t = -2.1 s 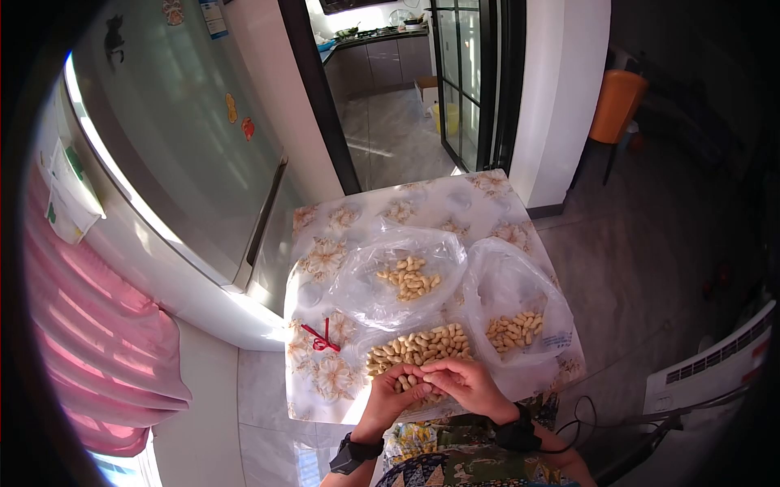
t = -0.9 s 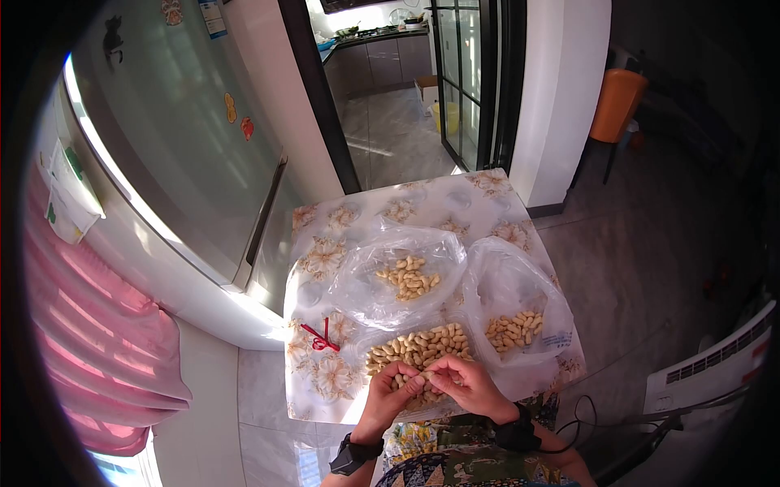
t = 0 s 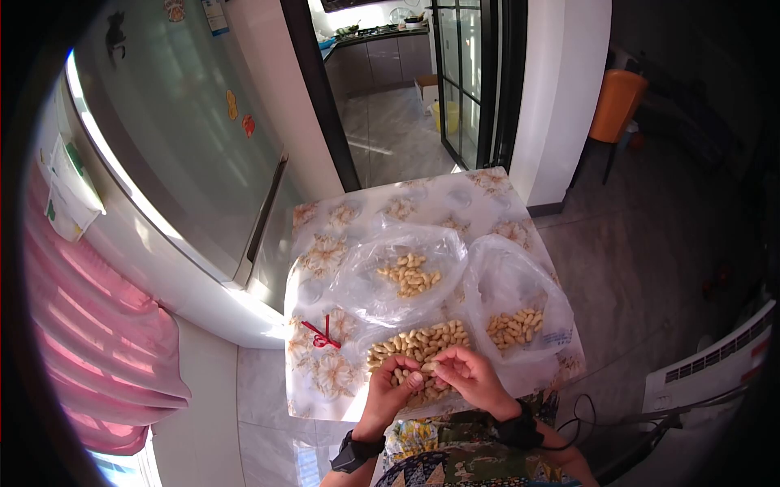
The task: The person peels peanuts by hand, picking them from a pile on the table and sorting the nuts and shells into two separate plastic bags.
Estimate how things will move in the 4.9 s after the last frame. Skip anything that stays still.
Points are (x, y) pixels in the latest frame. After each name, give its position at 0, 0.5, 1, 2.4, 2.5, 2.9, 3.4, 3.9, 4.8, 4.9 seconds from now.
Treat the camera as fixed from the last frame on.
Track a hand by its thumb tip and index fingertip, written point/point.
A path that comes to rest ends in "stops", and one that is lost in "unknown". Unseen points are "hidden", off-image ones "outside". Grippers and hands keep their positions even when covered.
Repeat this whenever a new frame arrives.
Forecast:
peanut in shell: (429, 366) (411, 276) hidden hidden hidden hidden hidden hidden hidden hidden
peanut in shell: hidden hidden (405, 365) (420, 374) (420, 374) (425, 370) (420, 376) (421, 376) (413, 301) (410, 289)
right hand: (438, 369)/(434, 362) (421, 293)/(425, 272) (419, 378)/(414, 363) (428, 378)/(437, 375) (427, 379)/(436, 375) (429, 376)/(433, 368) (428, 377)/(433, 371) (427, 381)/(430, 372) (420, 309)/(422, 298) (416, 299)/(419, 284)

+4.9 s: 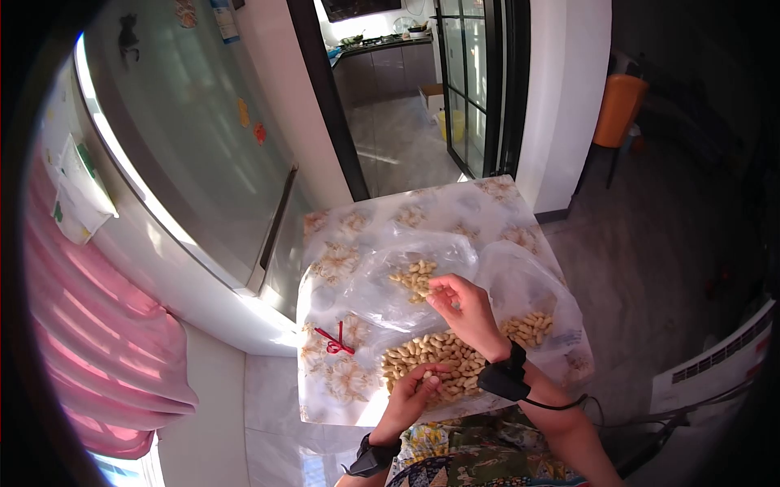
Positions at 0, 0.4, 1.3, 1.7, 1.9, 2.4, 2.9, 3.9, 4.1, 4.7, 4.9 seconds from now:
peanut in shell: (428, 375) (428, 370) (437, 372) (439, 373) (442, 376) (440, 375) (442, 376) (517, 329) hidden hidden hidden
left hand: (438, 377)/(445, 369) (431, 374)/(441, 377) (432, 372)/(437, 377) (432, 371)/(437, 380) (435, 374)/(438, 377) (436, 377)/(436, 379) (436, 378)/(437, 382) (443, 381)/(442, 375) (439, 375)/(441, 373) (440, 376)/(444, 365) (437, 376)/(439, 375)
right hand: (432, 303)/(435, 288) (436, 369)/(431, 361) (446, 375)/(451, 369) (444, 380)/(447, 369) (445, 379)/(448, 369) (447, 377)/(448, 371) (448, 374)/(451, 371) (520, 333)/(524, 322) (480, 358)/(483, 348) (444, 383)/(444, 371) (447, 379)/(449, 370)

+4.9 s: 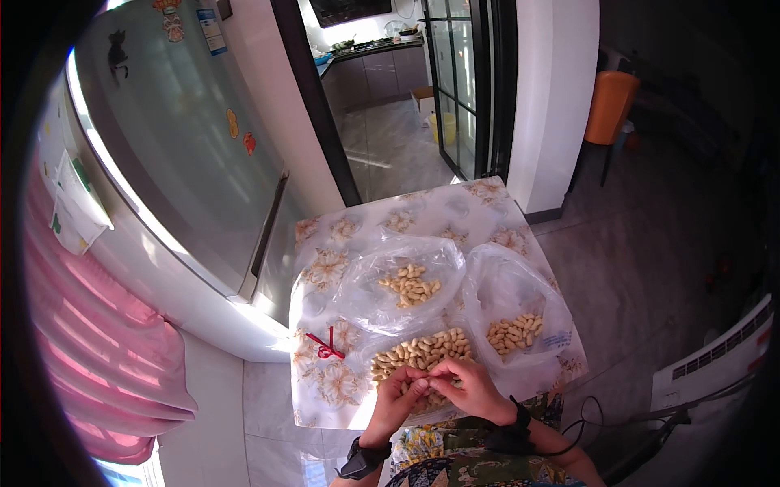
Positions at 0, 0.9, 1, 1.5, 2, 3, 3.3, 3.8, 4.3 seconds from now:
right hand: (433, 382)/(435, 374) (432, 385)/(437, 381) (431, 385)/(436, 381) (432, 385)/(436, 382) (432, 383)/(434, 379) (602, 354)/(604, 351) unknown

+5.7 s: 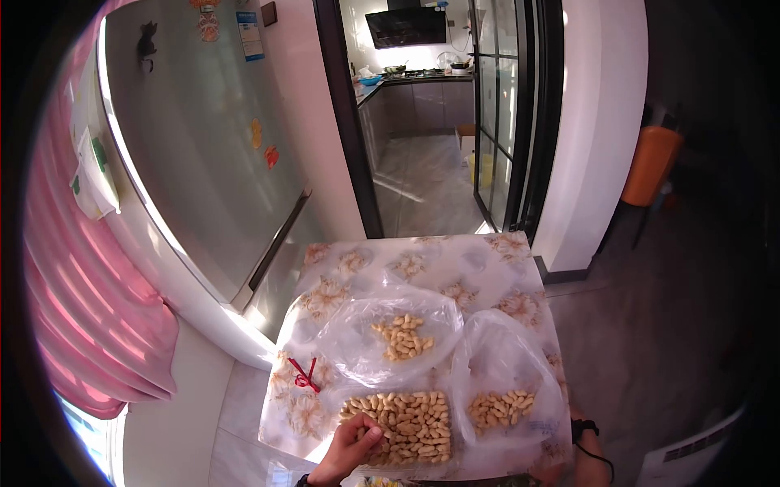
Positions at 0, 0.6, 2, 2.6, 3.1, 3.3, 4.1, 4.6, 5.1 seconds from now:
peanut in shell: hidden hidden (375, 433) (385, 430) (390, 379) hidden hidden hidden hidden
peanut in shell: hidden hidden hidden hidden hidden hidden (364, 419) (372, 427) (384, 434)
left hand: (379, 429)/(378, 432) (378, 437)/(377, 440) (371, 429)/(376, 430) (376, 432)/(380, 426) (386, 445)/(388, 435) (384, 444)/(387, 435) (361, 424)/(372, 413) (369, 430)/(384, 419) (378, 433)/(385, 430)
right hand: (557, 409)/(562, 408) (589, 429)/(594, 429) (379, 441)/(388, 434) (386, 436)/(393, 426) (388, 387)/(395, 371) (388, 380)/(392, 361) (375, 431)/(372, 416) (371, 450)/(378, 439) (387, 440)/(395, 432)

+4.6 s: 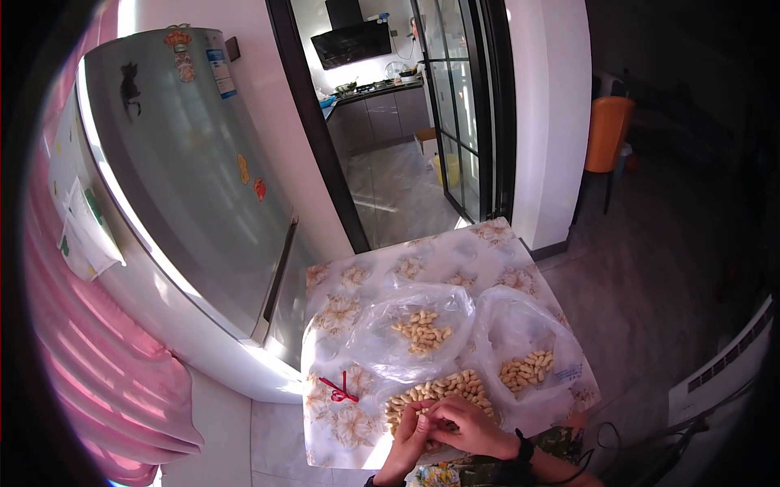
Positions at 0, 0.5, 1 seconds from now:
left hand: (425, 413)/(431, 403) (432, 415)/(436, 412) (422, 413)/(432, 422)
right hand: (431, 432)/(434, 420) (442, 418)/(448, 409) (440, 421)/(446, 413)

